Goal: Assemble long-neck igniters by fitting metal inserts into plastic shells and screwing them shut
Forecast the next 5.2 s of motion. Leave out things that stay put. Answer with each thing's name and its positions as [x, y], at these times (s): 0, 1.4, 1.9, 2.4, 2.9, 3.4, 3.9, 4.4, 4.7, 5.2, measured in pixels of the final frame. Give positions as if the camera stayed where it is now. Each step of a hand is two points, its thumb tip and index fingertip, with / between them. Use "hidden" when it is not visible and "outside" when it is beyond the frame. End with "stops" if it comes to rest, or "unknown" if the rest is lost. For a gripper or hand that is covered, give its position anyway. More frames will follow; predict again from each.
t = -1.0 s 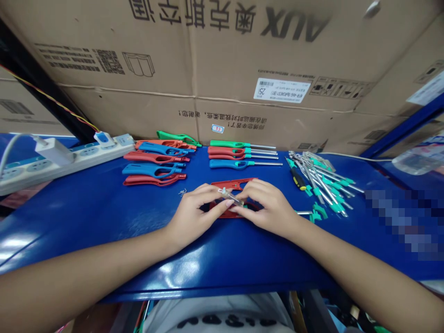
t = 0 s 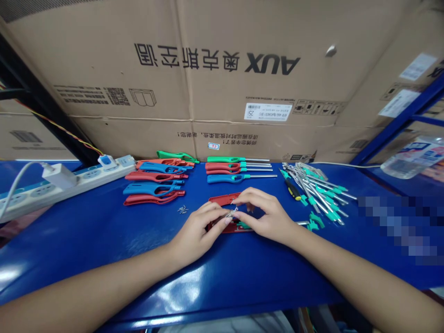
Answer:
small silvery igniter insert: [230, 214] [224, 209] [226, 211] [220, 210] [221, 211] [223, 213] stops
left hand: [229, 219]/[236, 218] [226, 212]/[231, 211] [226, 212]/[232, 208] [225, 208]/[229, 209] [226, 212]/[229, 210] [227, 214]/[231, 210] [228, 215]/[232, 212] [229, 215]/[234, 212] stops
right hand: [236, 215]/[233, 207] [244, 233]/[240, 227] [239, 219]/[243, 219] [235, 210]/[241, 207] [238, 214]/[238, 218] [237, 215]/[237, 218] [237, 215]/[236, 218] [237, 215]/[235, 219] [238, 215]/[234, 218] [238, 210]/[238, 214]

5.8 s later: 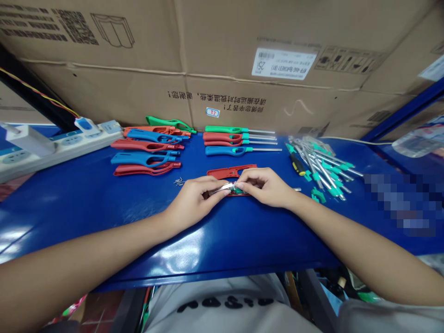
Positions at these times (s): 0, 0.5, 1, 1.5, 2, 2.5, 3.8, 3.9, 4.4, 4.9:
left hand: [230, 192]/[235, 187] [230, 192]/[236, 186] [230, 192]/[234, 188] [230, 192]/[235, 189] [230, 193]/[235, 188] [231, 193]/[236, 188] [222, 193]/[226, 193] [223, 195]/[226, 194] [224, 196]/[226, 193] [225, 194]/[222, 193]
right hand: [236, 186]/[240, 190] [236, 187]/[238, 192] [237, 182]/[237, 187] [236, 185]/[237, 191] [237, 181]/[240, 188] [234, 185]/[240, 189] [239, 179]/[233, 181] [239, 185]/[232, 186] [241, 197]/[229, 196] [239, 203]/[230, 197]

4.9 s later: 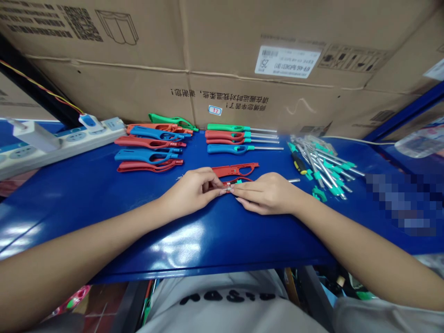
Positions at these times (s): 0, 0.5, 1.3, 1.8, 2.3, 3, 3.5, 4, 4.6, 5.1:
left hand: [226, 191]/[224, 191] [224, 190]/[226, 190] [226, 191]/[223, 192] [227, 191]/[227, 191] [226, 190]/[228, 191] [227, 191]/[229, 192] [226, 192]/[229, 191] [227, 194]/[229, 194] [226, 193]/[233, 190] [226, 192]/[232, 190]
right hand: [240, 200]/[231, 194] [239, 202]/[232, 197] [246, 194]/[235, 184] [244, 198]/[232, 195] [245, 196]/[232, 193] [243, 194]/[231, 190] [242, 195]/[235, 194] [241, 196]/[236, 193] [250, 192]/[252, 193] [252, 191]/[249, 195]

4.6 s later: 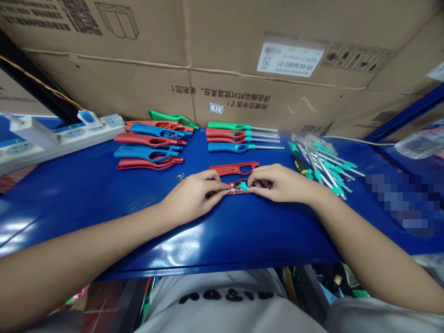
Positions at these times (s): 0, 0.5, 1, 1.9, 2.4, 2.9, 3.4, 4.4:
red shell cover half: [232, 169] [232, 169] [232, 169] [233, 169] [235, 164] [233, 179] [232, 182] [231, 178]
left hand: [226, 192]/[234, 189] [227, 191]/[232, 189] [234, 209]/[245, 193] [231, 204]/[241, 189] [219, 176]/[231, 160] [220, 188]/[225, 178] [218, 190]/[222, 182] [223, 186]/[225, 177]
right hand: [251, 191]/[252, 192] [252, 190]/[250, 194] [254, 189]/[250, 193] [256, 174]/[254, 173] [256, 160]/[256, 161] [246, 188]/[240, 173] [244, 189]/[240, 178] [245, 185]/[241, 180]

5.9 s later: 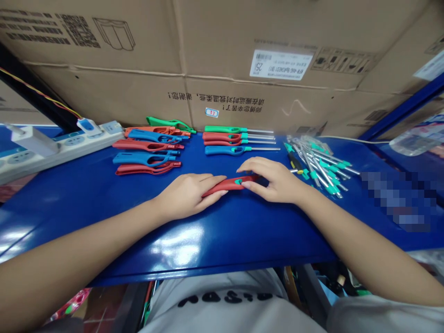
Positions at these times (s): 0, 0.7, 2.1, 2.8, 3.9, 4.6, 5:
left hand: [225, 194]/[228, 179] [224, 194]/[225, 185] [222, 199]/[218, 201] [222, 198]/[219, 199] [221, 192]/[210, 199] [221, 195]/[213, 202] [222, 197]/[227, 183]
right hand: [244, 185]/[239, 177] [237, 192]/[232, 186] [243, 191]/[243, 190] [241, 193]/[243, 193] [243, 188]/[240, 188] [241, 192]/[241, 194] [247, 190]/[252, 188]

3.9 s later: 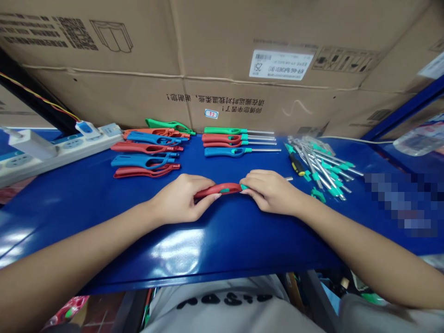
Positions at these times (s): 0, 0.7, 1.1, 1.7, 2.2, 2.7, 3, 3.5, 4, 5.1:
red shell half with long metal neck: [221, 191] [222, 195] [227, 196] [225, 194] [239, 191] [242, 195] [239, 197] [237, 201] [236, 201] [239, 198]
red shell cover half: [221, 187] [222, 192] [226, 190] [225, 189] [238, 186] [242, 189] [239, 193] [237, 197] [236, 197] [240, 193]
black and yellow screwdriver: [296, 165] [296, 165] [296, 165] hidden hidden [257, 134] [206, 154] [205, 165] [203, 166] [261, 153]
left hand: [220, 196]/[209, 203] [221, 199]/[212, 206] [222, 201]/[226, 186] [219, 197]/[214, 187] [221, 199]/[226, 186] [224, 204]/[238, 191] [228, 206]/[240, 196] [228, 208]/[239, 198] [229, 209]/[240, 198] [223, 178]/[227, 177]
right hand: [243, 191]/[240, 191] [241, 195]/[242, 198] [248, 193]/[253, 191] [284, 150]/[294, 144] [292, 162]/[295, 150] [259, 143]/[262, 134] [218, 143]/[225, 149] [207, 152]/[216, 155] [204, 156]/[213, 156] [266, 142]/[269, 149]

